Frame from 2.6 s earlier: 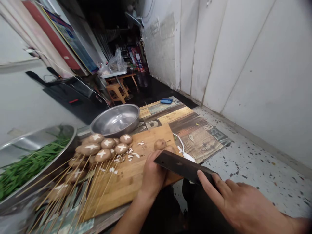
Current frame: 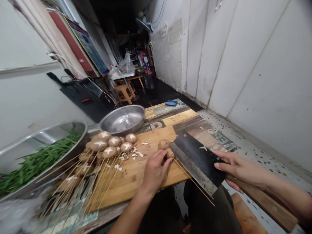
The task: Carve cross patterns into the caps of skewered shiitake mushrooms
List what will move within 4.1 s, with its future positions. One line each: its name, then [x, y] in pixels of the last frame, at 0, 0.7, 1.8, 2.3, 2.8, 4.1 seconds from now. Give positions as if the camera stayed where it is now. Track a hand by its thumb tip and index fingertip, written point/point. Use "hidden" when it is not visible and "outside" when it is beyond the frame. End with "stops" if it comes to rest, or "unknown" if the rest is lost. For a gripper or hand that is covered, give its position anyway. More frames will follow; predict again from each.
cleaver with wooden handle: [200, 162] [202, 161] [216, 166] [202, 161] [202, 159] [202, 156]
left hand: [170, 158]/[169, 152] [172, 158]/[170, 152] [167, 151]/[167, 148] [171, 157]/[170, 150] stops
right hand: [211, 164]/[202, 153] [216, 160]/[204, 154] [231, 172]/[219, 162] [214, 166]/[208, 153] [213, 159]/[206, 148] [214, 157]/[204, 147]

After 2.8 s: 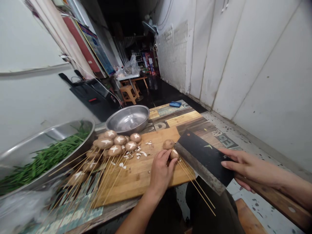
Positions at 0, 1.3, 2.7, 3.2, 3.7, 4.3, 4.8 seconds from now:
cleaver with wooden handle: [206, 161] [206, 158] [216, 168] [227, 168] [214, 166] [199, 164] [196, 164]
double skewer with two shiitake mushrooms: [171, 150] [172, 149] [173, 148] [173, 150] [175, 152] [167, 154] [166, 154]
left hand: [175, 158]/[174, 151] [175, 158]/[174, 151] [190, 151]/[182, 149] [167, 149]/[158, 137] [173, 161]/[171, 146] [167, 159]/[165, 152] [167, 159]/[166, 151]
right hand: [218, 162]/[210, 151] [219, 160]/[208, 150] [234, 173]/[219, 157] [246, 181]/[233, 163] unknown

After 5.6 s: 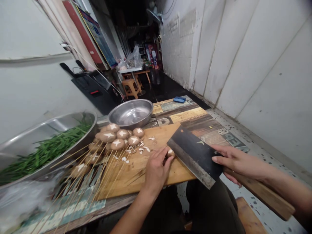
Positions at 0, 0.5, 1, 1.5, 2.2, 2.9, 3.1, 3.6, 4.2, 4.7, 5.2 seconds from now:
cleaver with wooden handle: [197, 157] [184, 174] [185, 177] [180, 175] [202, 164] [199, 160] [197, 158] [200, 160] [217, 167] [211, 170] [204, 169]
left hand: [171, 156]/[169, 148] [168, 161]/[170, 156] [171, 162]/[171, 158] [171, 164]/[173, 162] [172, 160]/[170, 154] [172, 159]/[171, 154] [172, 159]/[170, 154] [172, 160]/[171, 154] [174, 153]/[173, 154] [165, 148]/[166, 152] [168, 154]/[167, 153]
right hand: [210, 158]/[202, 148] [218, 213]/[197, 182] [211, 212]/[192, 181] [205, 211]/[182, 177] [215, 169]/[206, 156] [213, 161]/[204, 151] [211, 159]/[201, 150] [214, 159]/[200, 157] [237, 170]/[219, 157] [227, 176]/[218, 160] [220, 173]/[210, 157]

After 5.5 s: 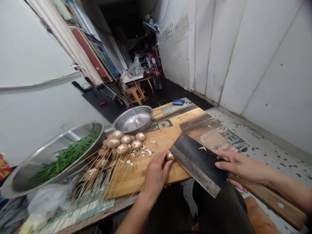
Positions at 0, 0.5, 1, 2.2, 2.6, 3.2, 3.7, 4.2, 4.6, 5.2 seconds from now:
cleaver with wooden handle: [200, 164] [197, 156] [197, 156] [199, 158] [198, 157] [204, 147] [222, 150] [209, 167] [202, 173] [203, 173]
double skewer with two shiitake mushrooms: [171, 155] [171, 155] [171, 155] [171, 154] [171, 154] [175, 151] [175, 150] [172, 155] [170, 157] [170, 158]
left hand: [169, 160]/[169, 152] [170, 160]/[170, 153] [170, 160]/[169, 152] [169, 160]/[169, 152] [169, 160]/[169, 152] [165, 151]/[168, 148] [175, 150]/[170, 140] [175, 160]/[173, 149] [172, 163]/[170, 152] [172, 162]/[170, 153]
right hand: [212, 165]/[203, 154] [210, 153]/[204, 155] [211, 152]/[203, 154] [212, 154]/[202, 154] [211, 152]/[203, 153] [218, 146]/[206, 142] [234, 158]/[229, 148] [221, 184]/[218, 162] [214, 182]/[214, 166] [214, 179]/[216, 165]

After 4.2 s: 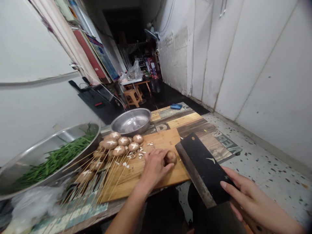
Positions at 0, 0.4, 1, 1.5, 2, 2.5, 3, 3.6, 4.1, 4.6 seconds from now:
cleaver with wooden handle: [205, 170] [198, 176] [199, 176] [191, 166] [186, 171] [180, 177] [175, 173] [197, 165] [197, 165] [191, 153]
double skewer with two shiitake mushrooms: [169, 158] [167, 160] [167, 161] [166, 160] [167, 164] [170, 159] [170, 157] [170, 161] stops
left hand: [172, 163]/[171, 153] [169, 166]/[167, 156] [169, 165]/[167, 156] [169, 165]/[167, 156] [170, 163]/[169, 159] [172, 166]/[174, 161] [171, 165]/[174, 162] [173, 163]/[169, 158] stops
right hand: [216, 186]/[213, 165] [210, 184]/[210, 169] [209, 181]/[212, 168] [201, 170]/[199, 160] unknown

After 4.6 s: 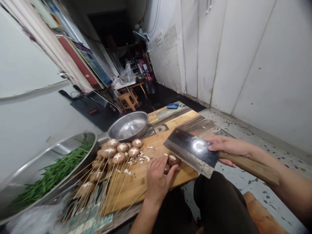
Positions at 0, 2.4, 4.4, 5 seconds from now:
cleaver with wooden handle: [192, 151] [217, 171] [213, 177] [215, 174]
double skewer with two shiitake mushrooms: [170, 163] [172, 160] [176, 160] [176, 159]
left hand: [175, 165]/[171, 157] [173, 175]/[174, 157] [180, 170]/[175, 162] [179, 170]/[174, 161]
right hand: [206, 149]/[197, 149] [228, 190]/[222, 173] [237, 202]/[219, 175] [230, 180]/[223, 164]

